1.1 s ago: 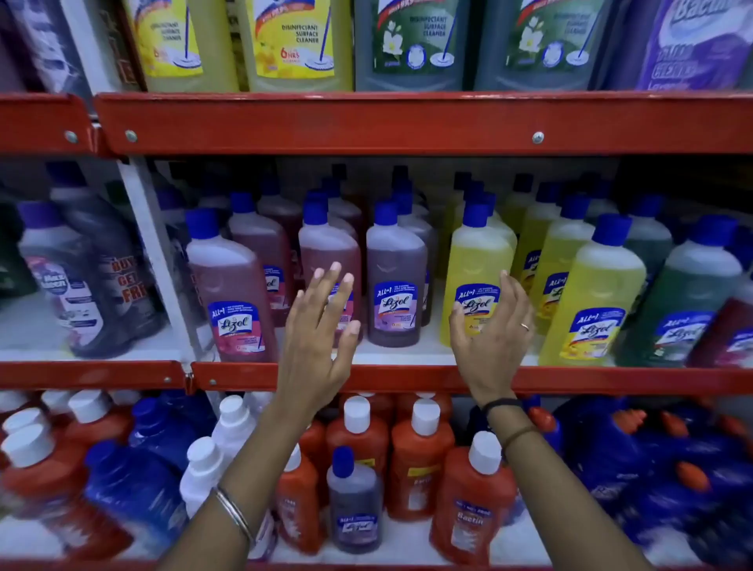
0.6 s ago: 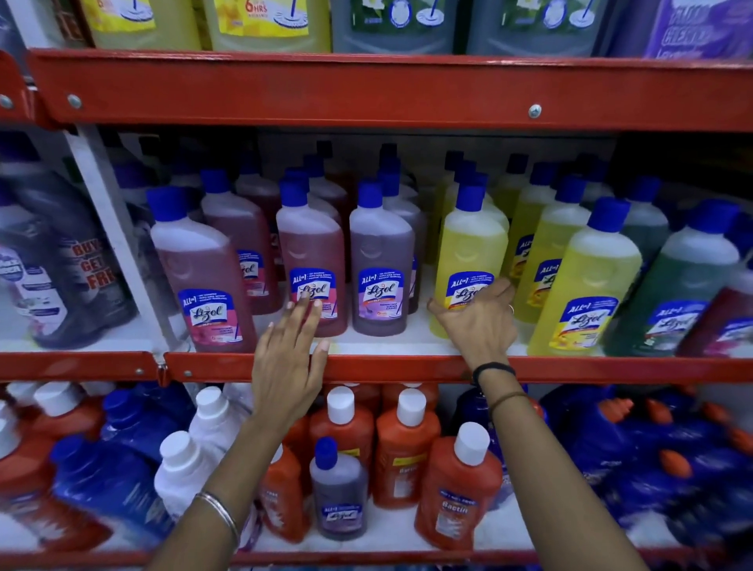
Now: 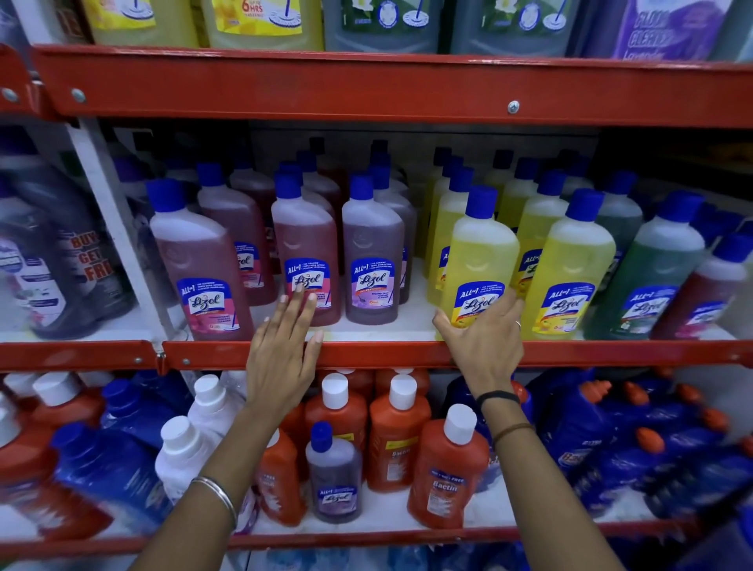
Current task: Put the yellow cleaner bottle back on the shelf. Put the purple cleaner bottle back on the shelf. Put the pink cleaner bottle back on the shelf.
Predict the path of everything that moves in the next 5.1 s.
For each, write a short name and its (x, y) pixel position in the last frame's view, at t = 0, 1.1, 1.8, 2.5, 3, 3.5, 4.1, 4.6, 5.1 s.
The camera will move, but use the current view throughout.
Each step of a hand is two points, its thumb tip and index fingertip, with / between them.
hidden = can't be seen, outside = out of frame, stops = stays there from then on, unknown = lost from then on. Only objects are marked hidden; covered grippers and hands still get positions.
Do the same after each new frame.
purple Lizol cleaner bottle: (372, 255) (376, 248) (388, 268) (385, 271) stops
pink Lizol cleaner bottle: (306, 255) (306, 255) (306, 255) (308, 248) (301, 262) (294, 271) stops
left hand: (318, 333)/(311, 296) (310, 355)/(304, 316) (292, 371)/(280, 331) (270, 378)/(260, 337) (275, 384)/(260, 336) (285, 370)/(263, 313) (287, 351)/(267, 296) (358, 339)/(347, 290) (359, 331)/(351, 292)
right hand: (437, 309)/(504, 291) (342, 292)/(410, 262) (354, 318)/(426, 288) (276, 287)/(348, 253) (271, 310)/(341, 267) (306, 308)/(334, 293) (314, 309)/(310, 293) (418, 306)/(421, 285) (446, 303)/(416, 291)

